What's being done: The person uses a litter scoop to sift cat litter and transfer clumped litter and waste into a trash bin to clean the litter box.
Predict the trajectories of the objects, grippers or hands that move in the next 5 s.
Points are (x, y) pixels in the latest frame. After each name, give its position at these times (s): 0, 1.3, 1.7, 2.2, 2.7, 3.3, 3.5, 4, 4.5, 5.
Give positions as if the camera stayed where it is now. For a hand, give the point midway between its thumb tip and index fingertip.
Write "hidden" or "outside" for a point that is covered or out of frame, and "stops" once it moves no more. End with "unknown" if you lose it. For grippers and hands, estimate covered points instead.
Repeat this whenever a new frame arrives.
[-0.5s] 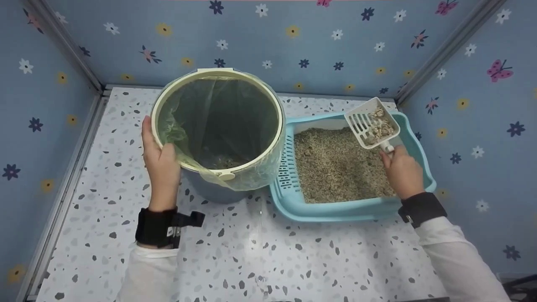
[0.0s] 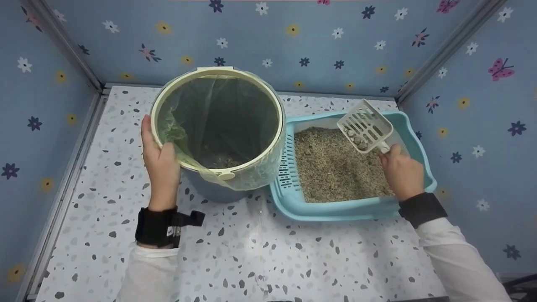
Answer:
white slotted litter scoop: (366, 128) (361, 135) (349, 122) (310, 95) (271, 100) (252, 102) (255, 98) (297, 95) (321, 109) (337, 135)
right hand: (380, 152) (367, 157) (360, 143) (331, 118) (304, 110) (287, 99) (296, 96) (333, 100) (347, 121) (355, 147)

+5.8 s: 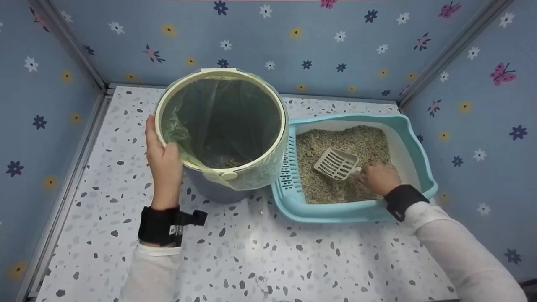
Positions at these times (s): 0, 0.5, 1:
right hand: (353, 174) (352, 180) (351, 190)

